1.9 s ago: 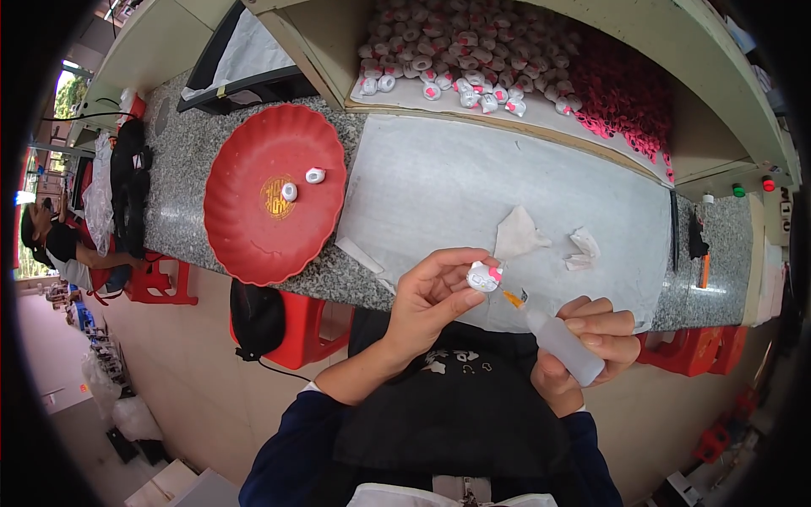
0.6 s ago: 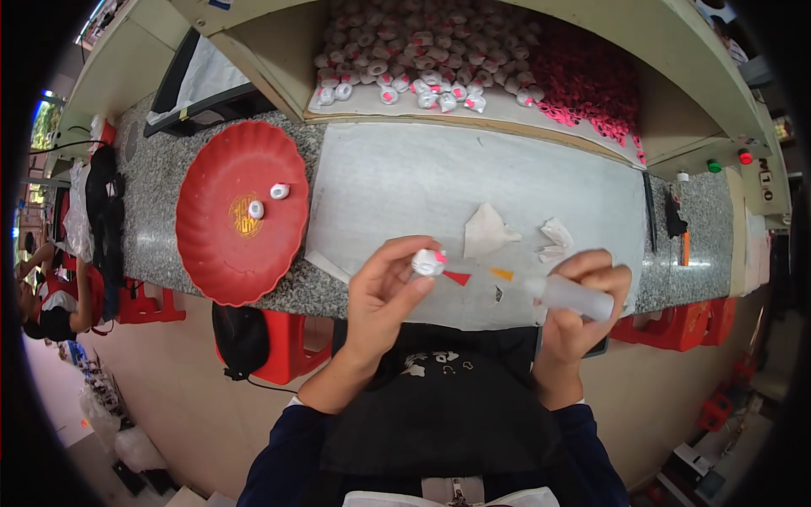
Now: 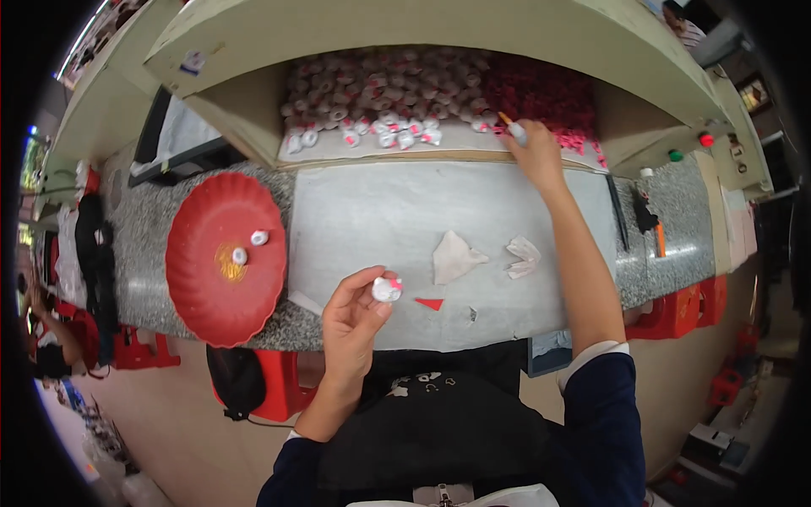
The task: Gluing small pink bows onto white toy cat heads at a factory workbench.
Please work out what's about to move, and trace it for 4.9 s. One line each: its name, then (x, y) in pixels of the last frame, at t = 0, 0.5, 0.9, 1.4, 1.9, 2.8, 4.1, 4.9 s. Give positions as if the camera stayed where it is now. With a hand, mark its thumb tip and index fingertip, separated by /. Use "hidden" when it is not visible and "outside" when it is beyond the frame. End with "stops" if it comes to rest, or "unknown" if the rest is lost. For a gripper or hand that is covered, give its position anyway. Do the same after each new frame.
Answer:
translucent glue bottle with orange nozzle: (517, 132) (522, 241) (486, 299) (483, 302) (469, 313) (473, 310) (519, 280) (441, 323)
white toy cat head: (387, 289) (388, 297) (419, 299) (422, 300) (425, 311) (428, 306) (412, 291) (383, 300)
small pink bow: hidden (469, 236) (428, 311) (426, 309) (430, 319) (432, 313) (416, 299) hidden
flat white tissue piece: (455, 257) (455, 257) (455, 257) (455, 257) (455, 257) (455, 257) (455, 257) (418, 280)
left hand: (393, 310)/(382, 271) (388, 312)/(375, 279) (417, 313)/(414, 287) (420, 317)/(415, 287) (418, 328)/(419, 301) (421, 321)/(423, 295) (402, 300)/(407, 276) (394, 313)/(384, 288)
right hand: (503, 136)/(517, 125) (482, 242)/(486, 237) (443, 311)/(450, 302) (438, 309)/(449, 296) (428, 328)/(422, 293) (435, 320)/(429, 292) (488, 280)/(488, 264) (416, 302)/(414, 292)

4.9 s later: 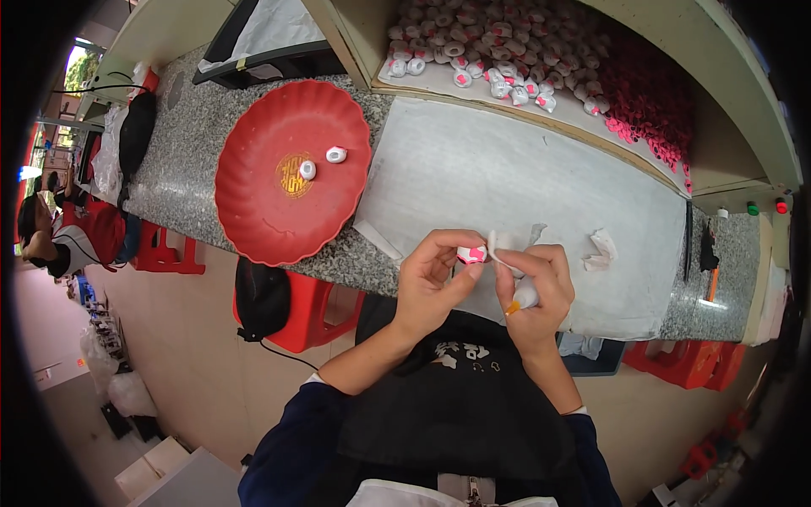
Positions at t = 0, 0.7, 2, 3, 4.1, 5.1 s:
translucent glue bottle with orange nozzle: (525, 295) (588, 266) (717, 230) (716, 230) (613, 260) (613, 278)
white toy cat head: (471, 253) (488, 249) (458, 238) hidden (319, 211) (319, 211)
flat white tissue piece: (509, 243) (543, 247) (528, 237) stops
left hand: (477, 271)/(476, 241) (493, 266)/(496, 239) (464, 249)/(465, 227) unknown
right hand: (503, 266)/(508, 254) (561, 258)/(565, 239) (712, 212)/(719, 216) (710, 212)/(719, 216) (598, 269)/(626, 230) (600, 294)/(613, 259)

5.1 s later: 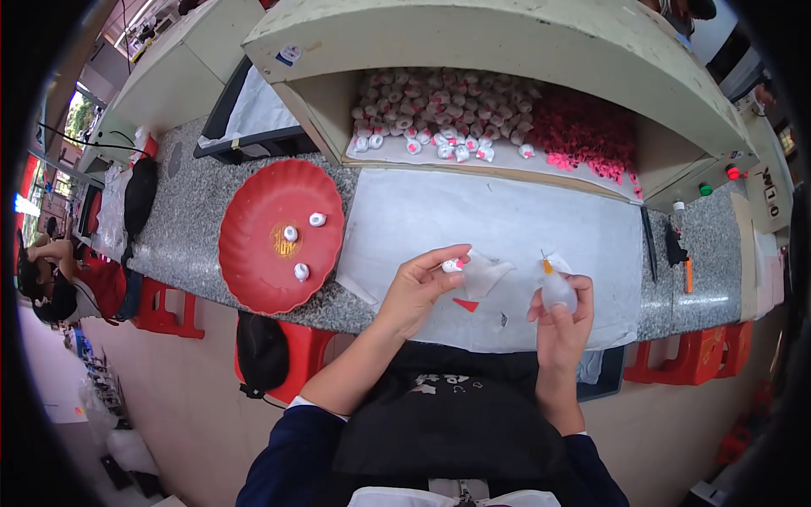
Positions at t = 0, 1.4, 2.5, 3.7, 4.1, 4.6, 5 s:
translucent glue bottle with orange nozzle: (558, 292) (535, 349) (513, 351) (508, 349) (527, 338) (576, 175) (566, 178)
white toy cat head: (454, 265) (447, 290) (453, 294) (460, 298) (456, 291) (428, 277) (436, 276)
left hand: (461, 279)/(465, 251) (446, 304)/(440, 271) (451, 311)/(448, 276) (457, 316)/(458, 284) (454, 308)/(454, 274) (423, 293)/(419, 258) (433, 291)/(431, 258)
right hand: (547, 307)/(555, 276) (512, 364)/(552, 342) (490, 374)/(531, 347) (486, 370)/(528, 344) (505, 354)/(542, 332) (564, 175)/(569, 162) (561, 178)/(562, 166)

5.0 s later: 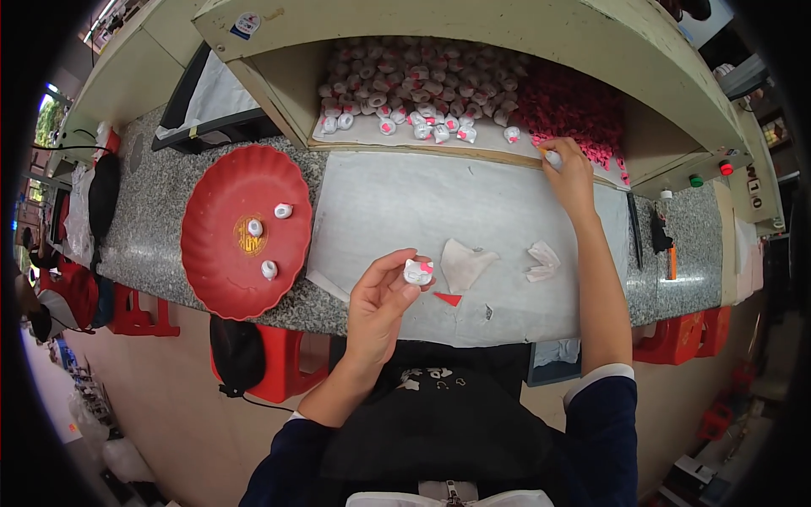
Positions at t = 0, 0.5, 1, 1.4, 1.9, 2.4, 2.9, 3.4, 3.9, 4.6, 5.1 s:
translucent glue bottle with orange nozzle: (553, 160) (551, 150) (562, 193) (536, 280) (512, 297) (505, 294) (490, 303) (496, 303) stops
white toy cat head: (418, 271) (422, 272) (424, 269) (438, 272) (449, 284) (453, 290) (449, 293) (458, 303) stops
small pink bow: hidden hidden (529, 176) (492, 271) (457, 301) (453, 298) (449, 302) (457, 309) stops
left hand: (416, 288)/(411, 251) (419, 289)/(414, 251) (416, 287)/(413, 251) (429, 289)/(425, 254) (442, 299)/(439, 269) (447, 308)/(443, 278) (438, 309)/(441, 277) (444, 316)/(449, 289) stops
right hand: (547, 159)/(549, 147) (548, 151)/(551, 142) (531, 190)/(534, 186) (494, 275)/(498, 271) (465, 303)/(475, 296) (465, 300)/(473, 293) (451, 316)/(458, 271) (456, 314)/(458, 285) (456, 317)/(455, 288) (456, 311)/(454, 288) (458, 311)/(455, 286)

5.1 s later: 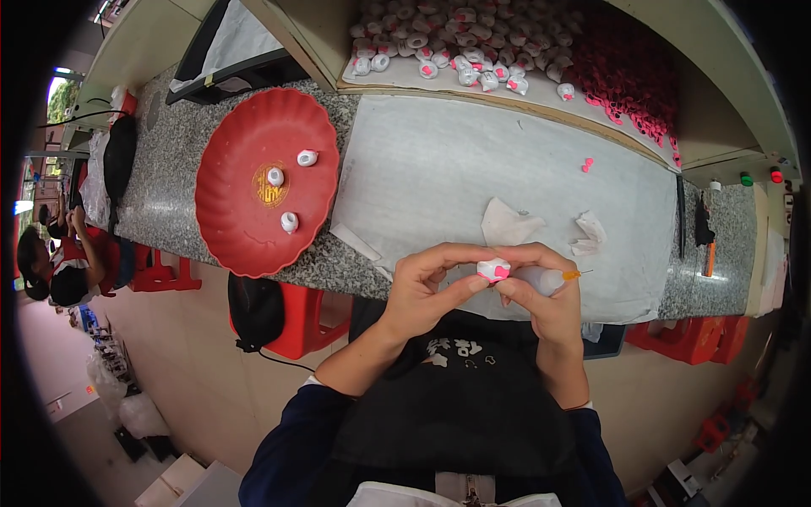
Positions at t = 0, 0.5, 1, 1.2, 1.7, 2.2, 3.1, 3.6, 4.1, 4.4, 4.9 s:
translucent glue bottle with orange nozzle: (544, 279) (542, 276) (541, 279) (547, 282) (590, 260) (594, 278) (599, 308) (569, 322) stops
white toy cat head: (493, 269) (492, 265) (494, 267) (494, 271) (367, 252) (254, 234) stops
white toy cat head: (565, 91) (565, 91) (565, 91) (565, 91) (565, 91) (546, 131) (483, 247) (484, 248) (484, 248) (483, 247) (490, 251)
left hand: (480, 283)/(488, 254) (482, 282)/(490, 252) (487, 285)/(493, 249) (487, 289)/(488, 258) (338, 158)/(319, 131) (573, 102)/(575, 97) (479, 267)/(478, 227) (481, 269)/(474, 223) (482, 269)/(477, 225) (480, 266)/(474, 223) (487, 273)/(483, 228)
right hand: (500, 281)/(499, 252) (498, 280)/(496, 247) (501, 278)/(497, 248) (501, 281)/(496, 253) (558, 256)/(561, 218) (582, 283)/(602, 230) (598, 325)/(624, 292) (534, 346)/(592, 315) stops

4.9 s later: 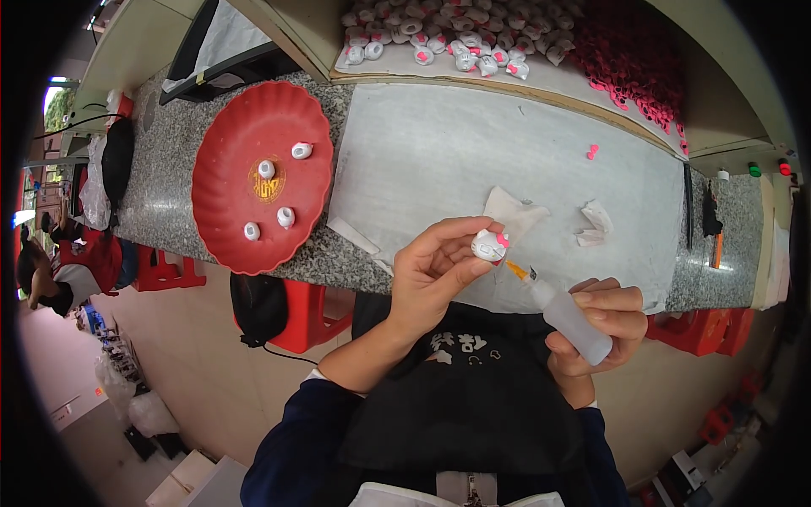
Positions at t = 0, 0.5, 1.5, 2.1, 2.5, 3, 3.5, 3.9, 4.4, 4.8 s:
translucent glue bottle with orange nozzle: (570, 321) (565, 322) (619, 166) (585, 230) (562, 252) (558, 246) (543, 258) (537, 262) stops
white toy cat head: (490, 245) (489, 244) (458, 223) (469, 215) (479, 232) (491, 238) (482, 243) (492, 256) stops
small pink bow: (592, 152) (592, 152) (592, 152) (541, 209) (501, 252) (497, 251) (488, 254) (495, 265) stops
left hand: (488, 267)/(484, 219) (490, 264)/(491, 228) (458, 241)/(446, 202) (467, 237)/(458, 193) (476, 249)/(474, 213) (485, 254)/(487, 224) (475, 260)/(478, 222) (480, 271)/(487, 241) (482, 276)/(491, 246) (484, 269)/(491, 240)
right hand: (532, 343)/(593, 315) (531, 348)/(587, 315) (611, 166)/(616, 152) (545, 220)/(551, 213) (513, 255)/(523, 247) (510, 254)/(516, 246) (502, 259)/(519, 231) (495, 274)/(501, 239) (497, 277)/(503, 242) (500, 268)/(501, 237)

